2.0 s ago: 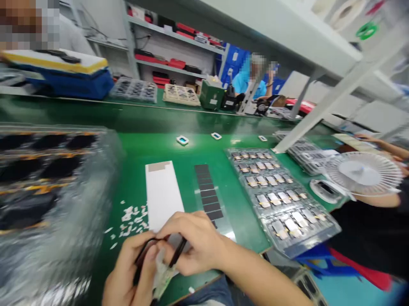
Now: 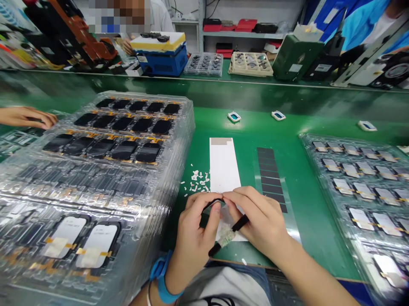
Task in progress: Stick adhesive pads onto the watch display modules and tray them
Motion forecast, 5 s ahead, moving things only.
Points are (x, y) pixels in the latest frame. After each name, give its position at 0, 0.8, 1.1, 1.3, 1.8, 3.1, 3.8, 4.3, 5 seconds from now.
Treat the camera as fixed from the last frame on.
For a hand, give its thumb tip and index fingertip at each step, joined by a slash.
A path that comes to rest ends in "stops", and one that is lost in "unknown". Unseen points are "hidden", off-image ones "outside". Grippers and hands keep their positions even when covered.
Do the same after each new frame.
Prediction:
black tweezers with taped handle: (231, 232) (258, 188) (252, 189) (252, 189) (251, 190) (245, 201) (244, 201) (283, 136) (248, 130)
watch display module with orange flex cable: (213, 203) (215, 208) (214, 205) (216, 205) (217, 209) (215, 205) (214, 206) (227, 207) (227, 205)
left hand: (216, 203)/(224, 200) (221, 206)/(220, 207) (219, 204)/(218, 205) (219, 205)/(218, 207) (222, 207)/(219, 210) (217, 204)/(216, 203) (218, 203)/(213, 204) (227, 208)/(232, 207) (229, 208)/(234, 206)
right hand: (233, 202)/(223, 197) (225, 194)/(229, 201) (226, 202)/(226, 211) (226, 204)/(224, 213) (226, 209)/(228, 218) (224, 201)/(226, 213) (222, 200)/(223, 212) (266, 133)/(254, 151) (230, 132)/(236, 133)

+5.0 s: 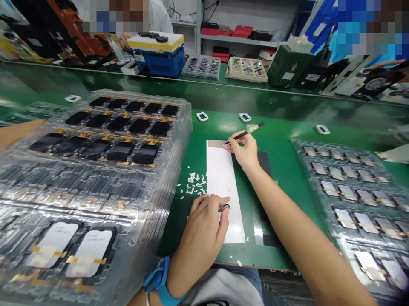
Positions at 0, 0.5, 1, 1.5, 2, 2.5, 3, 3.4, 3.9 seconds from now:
black tweezers with taped handle: (243, 134) (237, 136) (241, 134) (286, 204) (277, 224) (274, 220) (275, 220) (355, 239) (323, 225)
watch display module with orange flex cable: (222, 208) (221, 210) (221, 210) (210, 209) (216, 209) (216, 207) (215, 208) (232, 221) (251, 222)
grey adhesive pad: (226, 145) (226, 145) (219, 151) (223, 206) (219, 210) (219, 210) (219, 209) hidden hidden
left hand: (224, 211)/(229, 209) (231, 214)/(231, 213) (224, 211)/(228, 209) (209, 197)/(211, 200) (212, 203)/(216, 202) (214, 202)/(216, 202) (218, 202)/(214, 203) (239, 222)/(235, 218) (265, 233)/(268, 232)
right hand: (226, 135)/(232, 136) (225, 138)/(226, 138) (226, 135)/(233, 136) (253, 195)/(264, 196) (246, 210)/(259, 216) (246, 209)/(258, 213) (248, 210)/(260, 215) (305, 223)/(320, 227) (289, 220)/(297, 219)

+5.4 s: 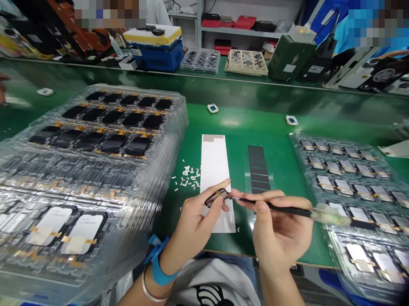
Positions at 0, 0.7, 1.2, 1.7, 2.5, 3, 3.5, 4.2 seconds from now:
black tweezers with taped handle: (302, 212) (308, 215) (286, 228) (278, 220) (278, 219) (277, 219) (275, 221) (276, 224)
small black adhesive pad: (228, 196) (232, 197) (219, 197) (218, 196) (218, 197) (218, 196) (217, 198) (218, 199)
left hand: (222, 197)/(232, 185) (221, 195)/(227, 177) (217, 197)/(223, 168) stops
right hand: (257, 200)/(274, 203) (262, 201)/(282, 204) (233, 207)/(251, 212) (233, 203)/(249, 206) (233, 202)/(249, 205) (232, 204)/(247, 205) (229, 205)/(243, 208) (231, 205)/(244, 209)

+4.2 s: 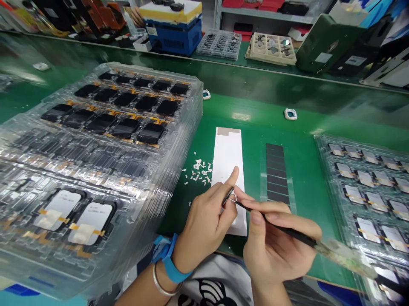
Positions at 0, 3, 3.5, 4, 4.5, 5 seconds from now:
black tweezers with taped handle: (313, 244) outside (284, 274) (259, 245) (282, 201) (255, 162)
watch display module with orange flex cable: hidden (244, 206) (235, 201) (233, 199) (243, 215) (239, 213)
left hand: (231, 198)/(241, 168) (252, 205)/(251, 203) (240, 200)/(242, 200) (241, 200)/(246, 200) (252, 218)/(256, 224) (249, 213)/(247, 216)
right hand: (250, 209)/(271, 219) outside/(395, 277) (263, 217)/(267, 214) (252, 201)/(248, 197) (259, 173)/(257, 177) (234, 166)/(235, 168)

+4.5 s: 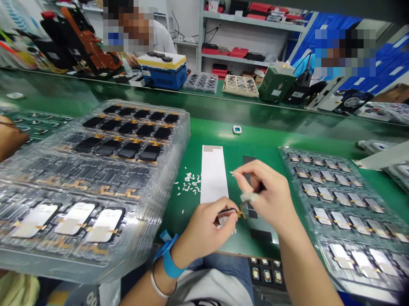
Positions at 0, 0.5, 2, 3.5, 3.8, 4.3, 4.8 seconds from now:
black tweezers with taped handle: (250, 195) (232, 171) (235, 178) (232, 137) (261, 163) (259, 199) (258, 199)
watch display module with orange flex cable: (227, 213) (223, 210) (207, 193) (218, 195) (209, 193) stops
grey adhesive pad: hidden hidden hidden (210, 151) (214, 176) (213, 195) (214, 197)
left hand: (233, 214)/(237, 219) (230, 209)/(229, 212) (212, 191)/(209, 193) (219, 194)/(221, 198) (210, 185)/(210, 188) stops
right hand: (234, 177)/(232, 180) (217, 175)/(219, 177) (212, 188)/(216, 197) (216, 139)/(222, 140) (233, 164)/(242, 163) (235, 192)/(244, 195) (235, 191)/(244, 195)

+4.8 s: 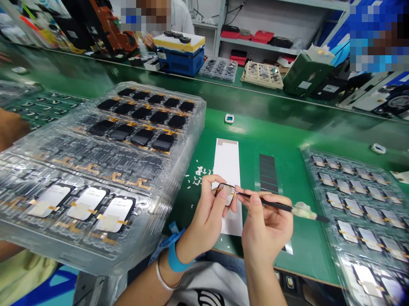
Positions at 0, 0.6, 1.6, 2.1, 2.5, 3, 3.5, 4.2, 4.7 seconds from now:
black tweezers with taped handle: (282, 207) (281, 207) (299, 215) (351, 226) (318, 222) (317, 222) (334, 228) (318, 230) (301, 223)
watch display module with orange flex cable: (225, 194) (225, 193) (220, 192) (223, 198) (237, 209) (257, 223) (248, 213) (229, 195) (229, 190)
small black adhesive pad: hidden hidden hidden hidden (272, 221) (272, 221) (278, 217) (238, 192) (234, 189)
left hand: (224, 187)/(227, 188) (225, 186)/(226, 187) (228, 187)/(223, 188) (232, 191)/(222, 192) (243, 208)/(241, 210) (259, 227)/(259, 229) (257, 219)/(258, 220) (234, 193)/(245, 179) (232, 193)/(241, 171)
right hand: (253, 194)/(264, 200) (254, 194)/(263, 200) (263, 196)/(275, 202) (309, 211)/(318, 214) (289, 216)/(296, 216) (290, 215)/(296, 216) (301, 216)/(311, 220) (260, 203)/(280, 209) (251, 200)/(270, 205)

